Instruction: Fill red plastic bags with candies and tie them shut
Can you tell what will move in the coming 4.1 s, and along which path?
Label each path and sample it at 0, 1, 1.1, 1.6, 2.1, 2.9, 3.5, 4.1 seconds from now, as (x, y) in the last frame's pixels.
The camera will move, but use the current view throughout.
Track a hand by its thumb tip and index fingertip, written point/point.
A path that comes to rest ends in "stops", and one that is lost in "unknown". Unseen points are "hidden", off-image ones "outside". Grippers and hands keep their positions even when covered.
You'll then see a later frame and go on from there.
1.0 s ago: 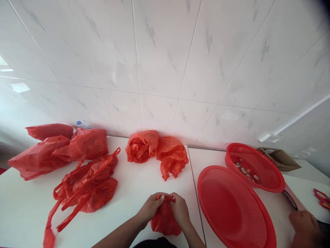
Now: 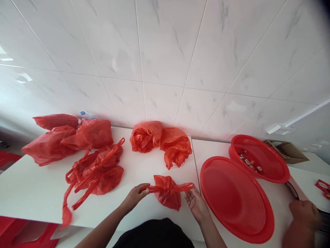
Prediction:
red plastic bag: (168, 192) (143, 180) (130, 171) (118, 167) stops
red plastic bag: (175, 156) (175, 156) (175, 156) (175, 156) (175, 156) (175, 183) (164, 188) (165, 183)
red plastic bag: hidden hidden hidden hidden hidden (176, 159) (190, 157) (190, 157)
left hand: (149, 189)/(151, 186) (140, 178)/(143, 175) (130, 169)/(129, 165) (118, 173)/(115, 166) (130, 174)/(130, 166) (167, 167)/(162, 157) (149, 187)/(151, 185) (156, 183)/(155, 187)
right hand: (192, 189)/(191, 186) (176, 196)/(175, 194) (178, 197)/(177, 196) (177, 182)/(176, 179) unknown

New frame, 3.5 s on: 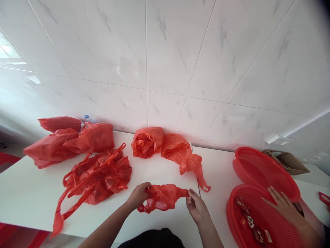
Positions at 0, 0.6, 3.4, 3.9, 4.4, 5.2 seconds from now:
red plastic bag: (164, 196) (166, 191) (170, 197) (168, 205) (167, 204) (174, 202)
left hand: (149, 195)/(152, 193) (157, 191)/(155, 194) (153, 186)/(151, 192) (154, 193)/(155, 193) (153, 197)/(162, 192) (153, 193)/(153, 185)
right hand: (188, 190)/(191, 190) (174, 194)/(172, 195) (184, 197)/(181, 200) unknown

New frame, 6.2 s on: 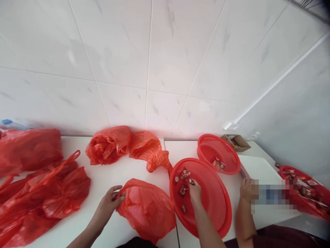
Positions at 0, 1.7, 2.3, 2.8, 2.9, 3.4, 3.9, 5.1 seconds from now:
red plastic bag: (147, 209) (146, 209) (146, 208) (146, 209) (141, 211) (143, 211) (144, 210) (136, 209)
handful of wrapped candies: (192, 183) (136, 203) stops
handful of small wrapped candies: (185, 175) (185, 175) (182, 177) (178, 185) (160, 198) (137, 198) stops
pair of wrapped candies: hidden hidden hidden hidden (182, 205) (186, 203) (178, 182) hidden
left hand: (125, 194)/(122, 188) (128, 196)/(125, 188) (127, 196)/(125, 189) (127, 195)/(126, 187) (128, 195)/(127, 187) (128, 198)/(127, 189) (126, 197)/(125, 189) (117, 187)/(118, 176)
right hand: (188, 178)/(187, 179) (241, 174)/(230, 176) (238, 175)/(233, 177) (178, 190)/(177, 185) (156, 202)/(155, 192) (242, 174)/(234, 169) (239, 176)/(230, 180) (172, 192)/(169, 192)

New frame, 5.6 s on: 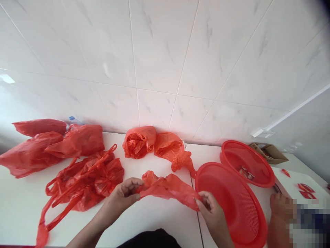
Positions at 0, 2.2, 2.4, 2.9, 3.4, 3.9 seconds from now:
red plastic bag: (168, 188) (161, 203) (164, 205) (162, 204) (163, 210) (165, 208)
left hand: (142, 194)/(143, 184) (162, 192)/(162, 195) (166, 199)/(167, 197) (163, 194)/(159, 197) (163, 193)/(159, 196) (160, 197)/(160, 198)
right hand: (198, 200)/(198, 196) (261, 191)/(261, 191) (256, 190)/(248, 184) (268, 189)/(266, 189) (163, 199)/(165, 194) (169, 197)/(164, 190)

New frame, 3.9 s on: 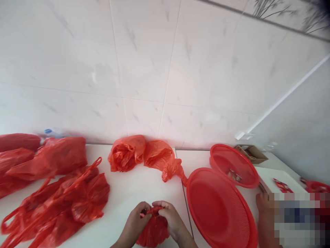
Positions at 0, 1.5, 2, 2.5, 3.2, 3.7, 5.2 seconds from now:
red plastic bag: (154, 228) (97, 197) (95, 192) stops
red plastic bag: (173, 170) (173, 170) (173, 170) (173, 170) (148, 193) (144, 211) (140, 196)
left hand: (149, 215)/(149, 215) (82, 206)/(89, 187) (91, 204)/(86, 191) (135, 220)/(138, 198) (146, 219)/(146, 197) (141, 206)/(140, 209) (132, 184)/(134, 185)

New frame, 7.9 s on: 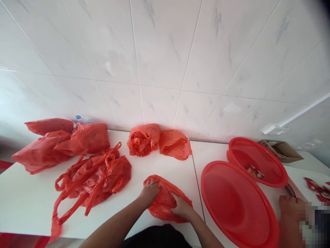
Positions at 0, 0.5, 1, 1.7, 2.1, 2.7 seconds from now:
red plastic bag: (166, 200) (169, 200) (168, 199) (165, 188) (166, 189) (168, 189)
left hand: (157, 202)/(164, 191) (156, 194)/(161, 191) (152, 185)/(157, 181) (163, 201)/(166, 203) (162, 197)/(164, 200) (153, 181)/(155, 169)
right hand: (188, 191)/(186, 189) (177, 194)/(177, 196) (178, 209)/(173, 207) (176, 201)/(173, 196) (176, 193)/(170, 186) (176, 193)/(177, 181)

